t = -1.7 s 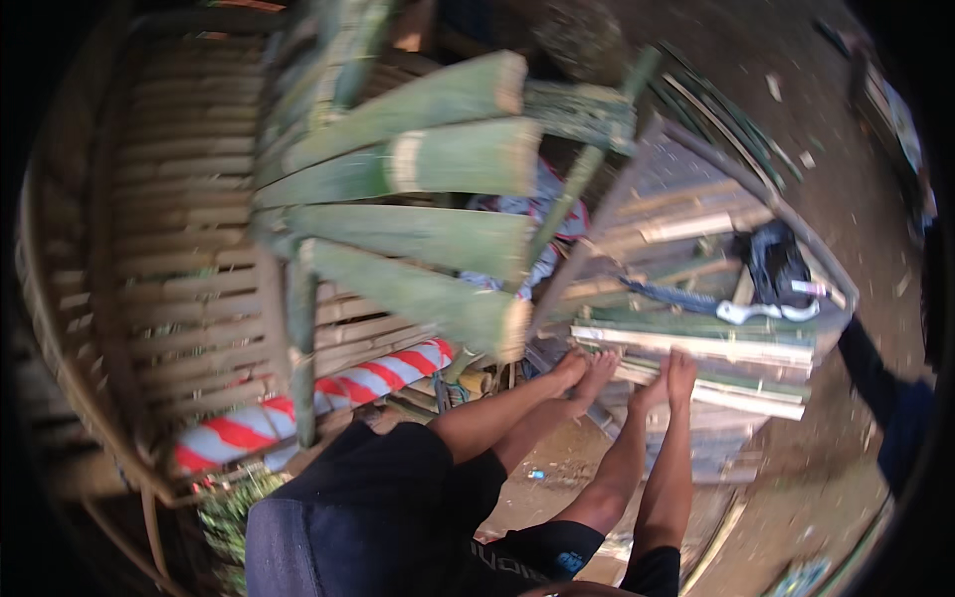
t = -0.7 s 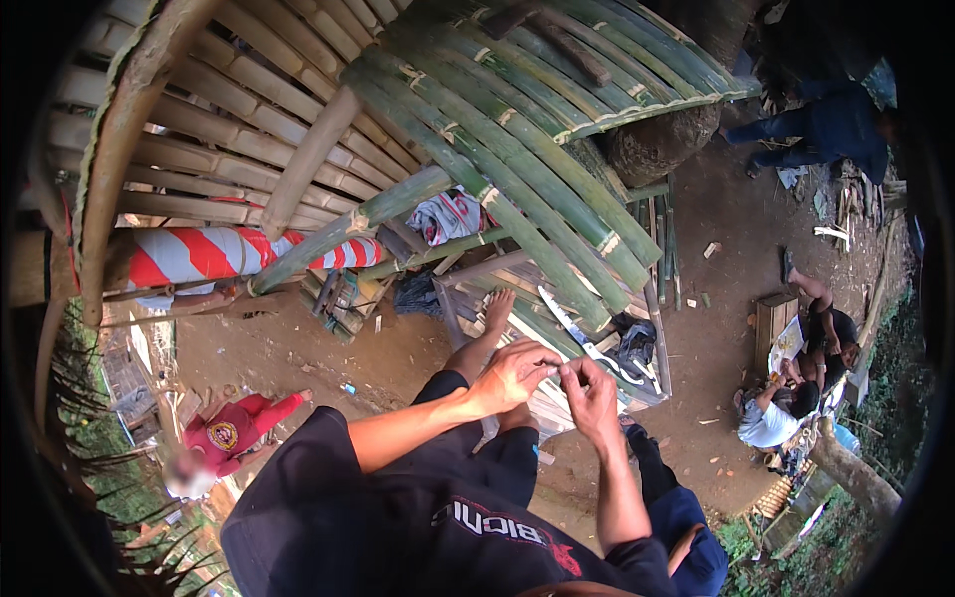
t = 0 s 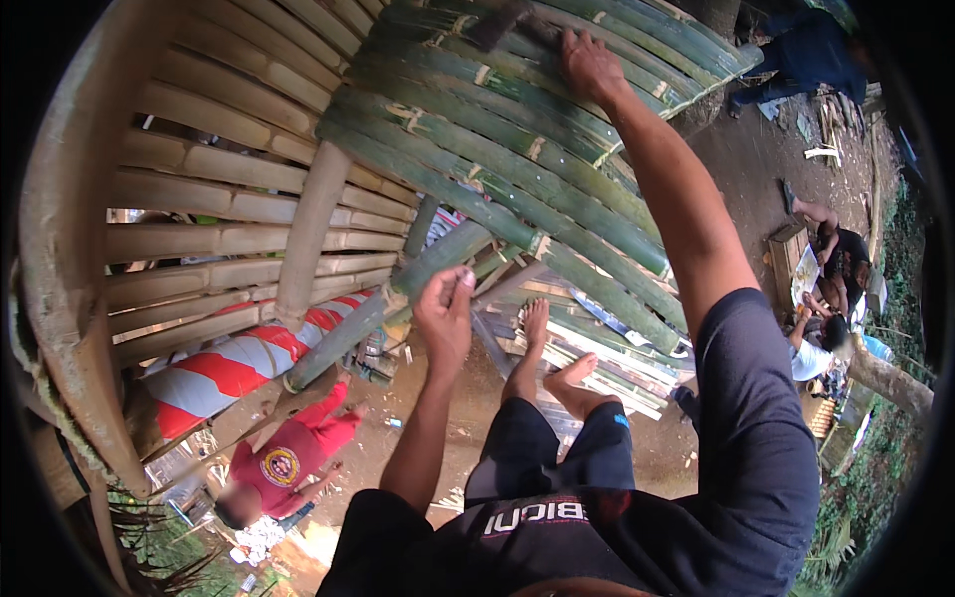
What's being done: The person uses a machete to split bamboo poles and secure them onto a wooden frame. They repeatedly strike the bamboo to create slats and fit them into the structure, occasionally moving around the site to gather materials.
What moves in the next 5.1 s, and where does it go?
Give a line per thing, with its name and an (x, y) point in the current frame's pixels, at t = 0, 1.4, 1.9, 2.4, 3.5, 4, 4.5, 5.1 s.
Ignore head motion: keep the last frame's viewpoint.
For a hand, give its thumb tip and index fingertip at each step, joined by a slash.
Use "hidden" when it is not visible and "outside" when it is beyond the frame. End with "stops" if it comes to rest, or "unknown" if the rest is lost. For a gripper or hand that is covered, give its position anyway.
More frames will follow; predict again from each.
hatchet with wooden handle: (534, 28) (701, 338) (702, 338) (705, 334) (703, 332) (726, 353) (535, 229) (532, 226)
green bamboo slat: (500, 221) (509, 222) (505, 219) (510, 221) (521, 225) (524, 227) (512, 221) (513, 220)
left hand: (472, 276)/(471, 270) (411, 169)/(407, 164) (406, 172)/(403, 166) (426, 170)/(422, 167) (486, 211)/(486, 205) stops
right hand: (559, 58)/(577, 39) (677, 343)/(692, 326) (678, 341)/(690, 325) (679, 337)/(690, 325) (678, 338)/(689, 330) (696, 360)/(710, 348) (531, 253)/(548, 234) (523, 247)/(547, 238)

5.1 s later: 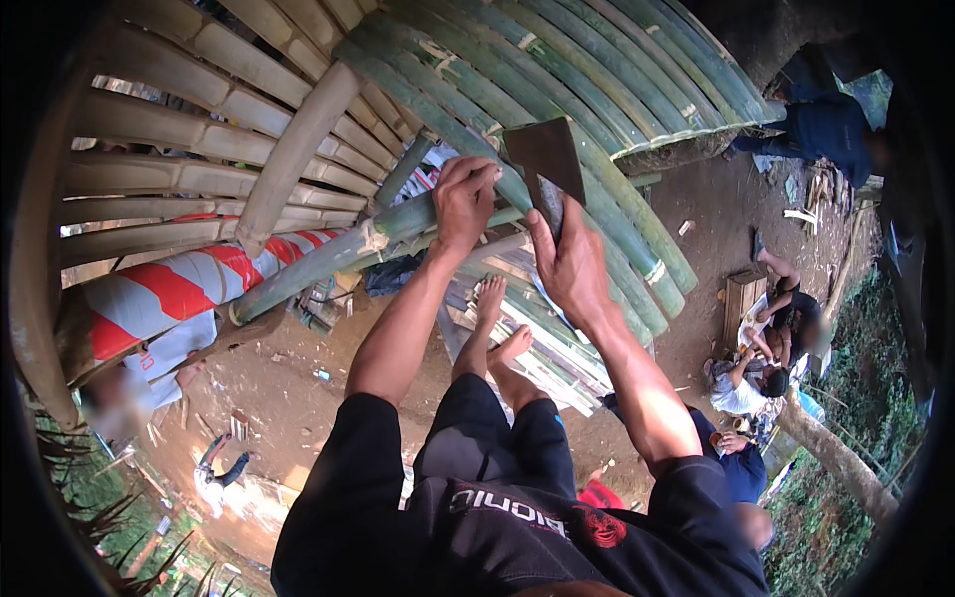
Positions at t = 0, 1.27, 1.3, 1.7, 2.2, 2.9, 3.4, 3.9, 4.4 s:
hatchet with wooden handle: (552, 194) (666, 339) (666, 338) (614, 281) (532, 192) (546, 197) (529, 205) (549, 216) (533, 189)
left hand: (491, 176)/(495, 169) (465, 131)/(462, 133) (466, 130)/(462, 132) (465, 130)/(465, 131) (466, 125)/(465, 129) (468, 130)/(469, 128) stops
right hand: (533, 214)/(556, 212) (642, 342)/(647, 342) (643, 343)/(649, 342) (596, 297)/(601, 294) (529, 208)/(547, 207) (537, 219)/(554, 217) (528, 220)/(545, 215) (516, 218)/(534, 216) (521, 207)/(542, 215)

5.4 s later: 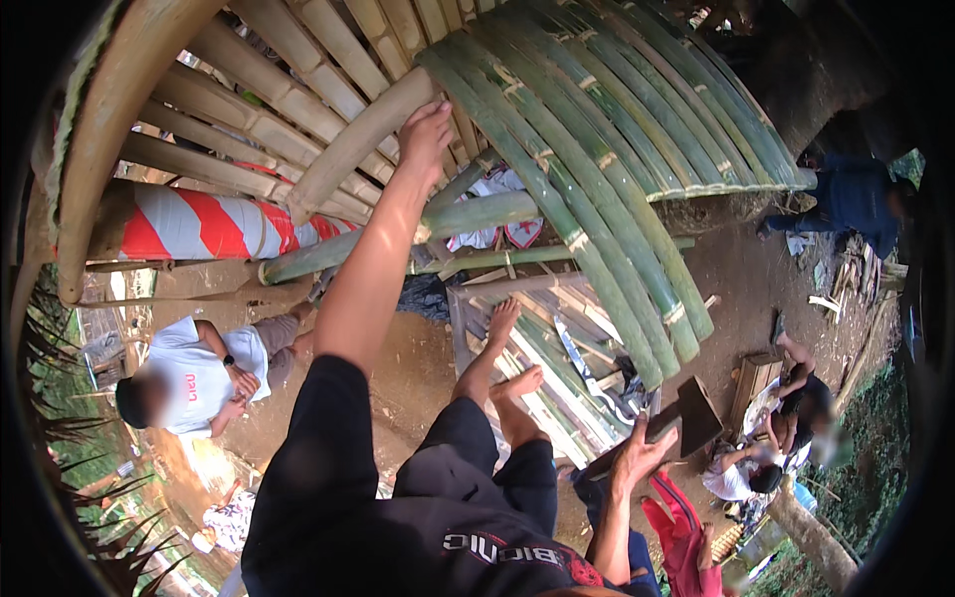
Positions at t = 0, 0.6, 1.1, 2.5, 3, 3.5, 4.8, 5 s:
hatchet with wooden handle: (664, 427) (673, 393) (669, 395) (737, 299) (602, 109) (508, 75) (573, 88) (569, 88)
left hand: (444, 108)/(444, 104) (460, 95)/(458, 96) (459, 96)/(456, 97) (414, 64)/(414, 62) (427, 67)/(425, 65) (472, 95)/(479, 96) (415, 58)/(413, 52) (423, 53)/(421, 47)
right hand: (644, 416)/(667, 412) (653, 384)/(667, 380) (652, 384)/(663, 383) (704, 295)/(713, 290) (601, 124)/(608, 115) (467, 44)/(476, 41) (574, 93)/(587, 78) (571, 98)/(582, 84)

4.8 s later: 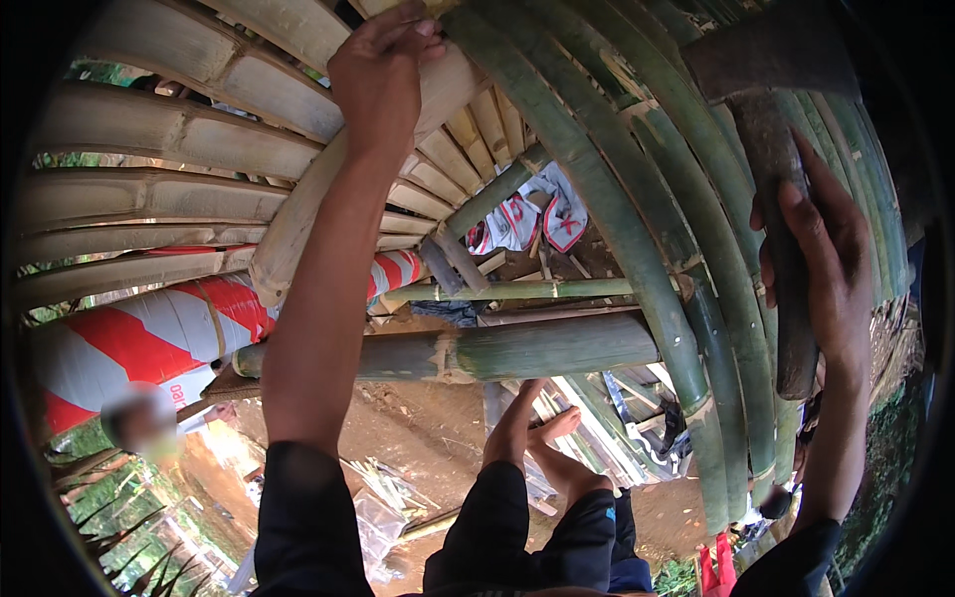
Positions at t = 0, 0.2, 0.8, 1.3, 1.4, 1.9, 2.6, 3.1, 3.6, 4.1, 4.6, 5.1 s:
hatchet with wooden handle: (770, 157) (762, 154) (691, 104) (608, 46) (602, 44) (583, 35) (574, 28) (576, 38) (674, 111) (634, 70) (580, 38) (596, 31)
left hand: (430, 25)/(425, 13) (445, 15)/(441, 5) (469, 20)/(460, 14) (461, 18)/(465, 8) (462, 17)/(465, 6) (462, 18)/(467, 5) (460, 20)/(467, 9) (461, 19)/(467, 7) (528, 56)/(527, 57) (529, 61)/(531, 55) (527, 57)/(532, 57) (534, 51)/(537, 50)
right hand: (789, 188)/(781, 134) (781, 197)/(773, 142) (704, 139)/(705, 78) (571, 46)/outside (564, 38)/outside (559, 32)/outside (536, 22)/outside (552, 41)/outside (660, 134)/(674, 64) (606, 82)/(622, 23) (557, 35)/outside (559, 32)/outside

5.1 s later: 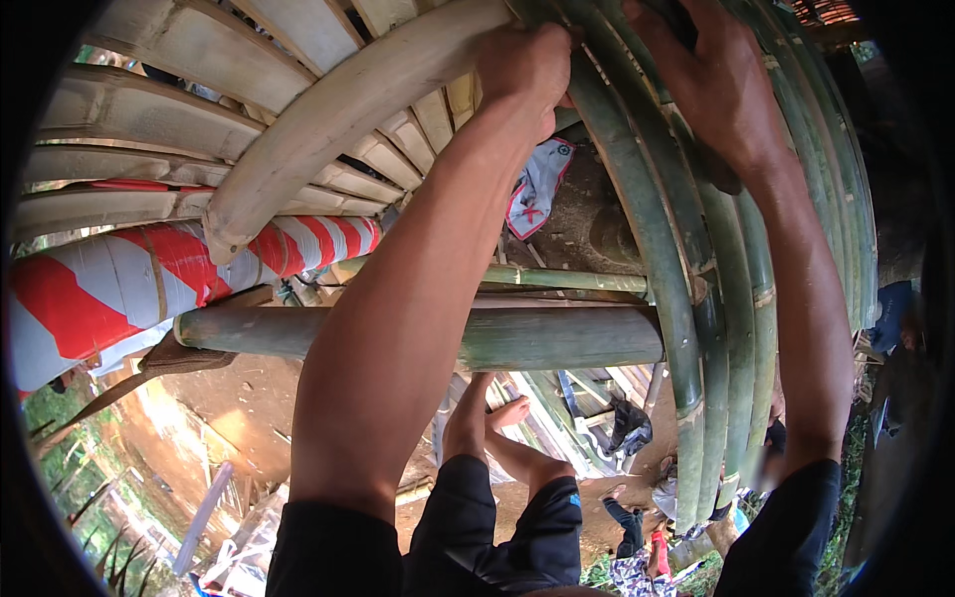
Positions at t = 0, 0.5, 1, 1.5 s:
hatchet with wooden handle: (671, 22) (660, 10) outside outside
right hand: (638, 10)/outside (638, 8)/outside outside (619, 6)/outside

